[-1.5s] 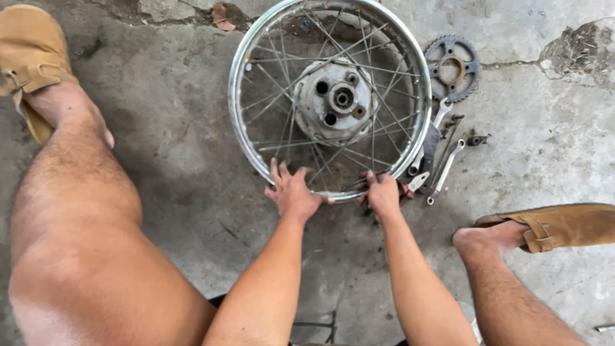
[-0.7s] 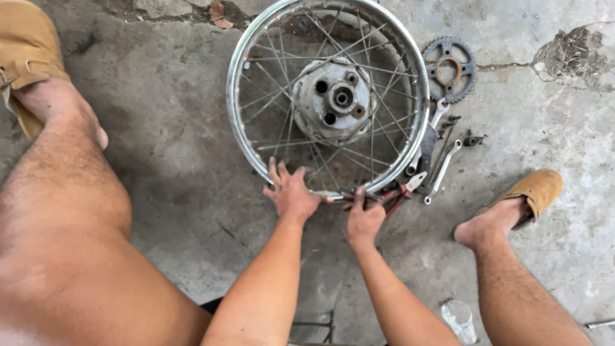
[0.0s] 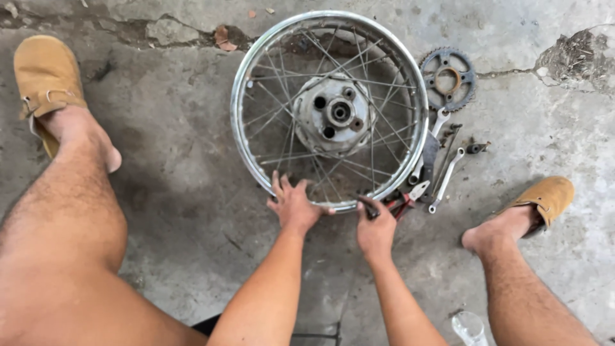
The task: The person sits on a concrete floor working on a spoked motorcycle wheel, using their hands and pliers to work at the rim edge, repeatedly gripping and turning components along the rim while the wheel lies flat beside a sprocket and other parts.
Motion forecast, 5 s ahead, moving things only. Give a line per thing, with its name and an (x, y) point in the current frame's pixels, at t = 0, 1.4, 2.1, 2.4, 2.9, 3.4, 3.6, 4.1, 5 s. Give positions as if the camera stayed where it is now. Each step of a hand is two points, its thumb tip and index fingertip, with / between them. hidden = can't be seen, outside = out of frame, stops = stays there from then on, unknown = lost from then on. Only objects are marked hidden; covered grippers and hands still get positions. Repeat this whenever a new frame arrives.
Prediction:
small dark spoke wrench: (368, 206) (370, 204) (368, 216) (328, 220) (376, 191) (366, 189) (367, 191) (344, 221) (370, 186)
right hand: (359, 207)/(360, 199) (369, 201)/(365, 204) (354, 208)/(354, 210) (328, 220)/(330, 205) (373, 187)/(367, 192) (363, 186)/(361, 187) (366, 188)/(364, 188) (337, 219)/(335, 205) (363, 183)/(363, 189)

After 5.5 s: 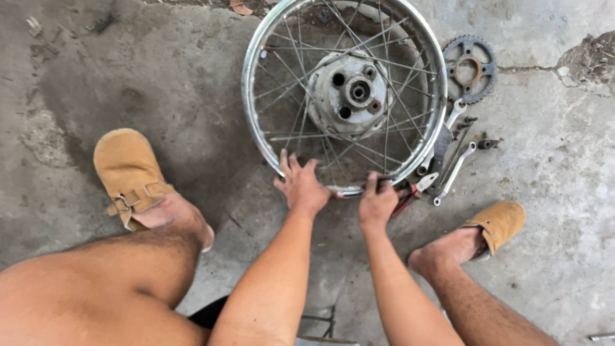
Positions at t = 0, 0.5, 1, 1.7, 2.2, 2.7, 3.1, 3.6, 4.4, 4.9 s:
small dark spoke wrench: (379, 185) (378, 175) (379, 173) (375, 172) (357, 200) (373, 177) (374, 169) (366, 188) (360, 190) (378, 181)
right hand: (372, 174)/(368, 179) (375, 169)/(371, 179) (380, 165)/(377, 174) (375, 166)/(374, 173) (351, 196)/(350, 186) (373, 169)/(373, 177) (367, 166)/(365, 175) (356, 180)/(360, 192) (350, 185)/(353, 184) (372, 173)/(366, 174)

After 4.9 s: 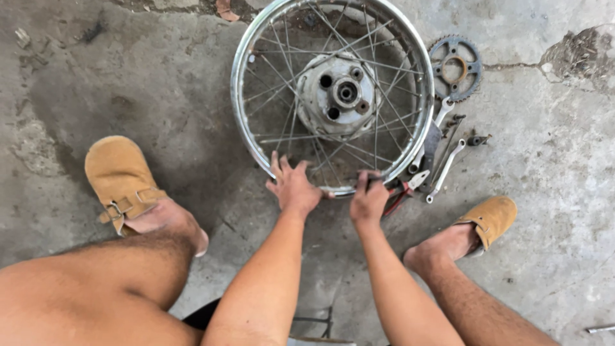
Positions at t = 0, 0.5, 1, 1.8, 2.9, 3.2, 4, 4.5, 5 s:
small dark spoke wrench: (370, 181) (362, 172) (365, 170) (361, 188) (335, 200) (379, 179) (372, 179) (353, 206) (381, 200)
left hand: (329, 192)/(311, 168) (331, 193)/(313, 166) (336, 195)/(308, 165) (338, 196)/(321, 173) (321, 188)/(324, 179) (340, 198)/(325, 177) (344, 198)/(317, 183) (345, 200)/(317, 186) (346, 196)/(321, 186)
right hand: (363, 173)/(358, 174) (363, 165)/(356, 181) (362, 164)/(360, 176) (350, 181)/(356, 186) (334, 203)/(335, 190) (374, 175)/(369, 173) (365, 176)/(365, 189) (346, 197)/(346, 189) (374, 193)/(373, 188)

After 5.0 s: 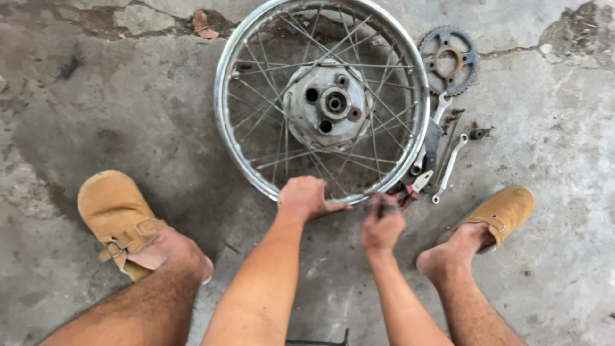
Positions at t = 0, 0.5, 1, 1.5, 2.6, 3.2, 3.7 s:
small dark spoke wrench: (381, 207) (373, 187) (339, 220) (375, 183) (373, 189) (372, 204) (375, 190)
left hand: (344, 209)/(318, 197) (344, 213)/(316, 198) (331, 212)/(314, 200) (341, 214)/(316, 197) stops
right hand: (374, 200)/(373, 194) (368, 182)/(360, 196) (335, 221)/(331, 207) (369, 177)/(361, 195) (371, 184)/(363, 191) (366, 197)/(361, 207) (376, 187)/(370, 188)

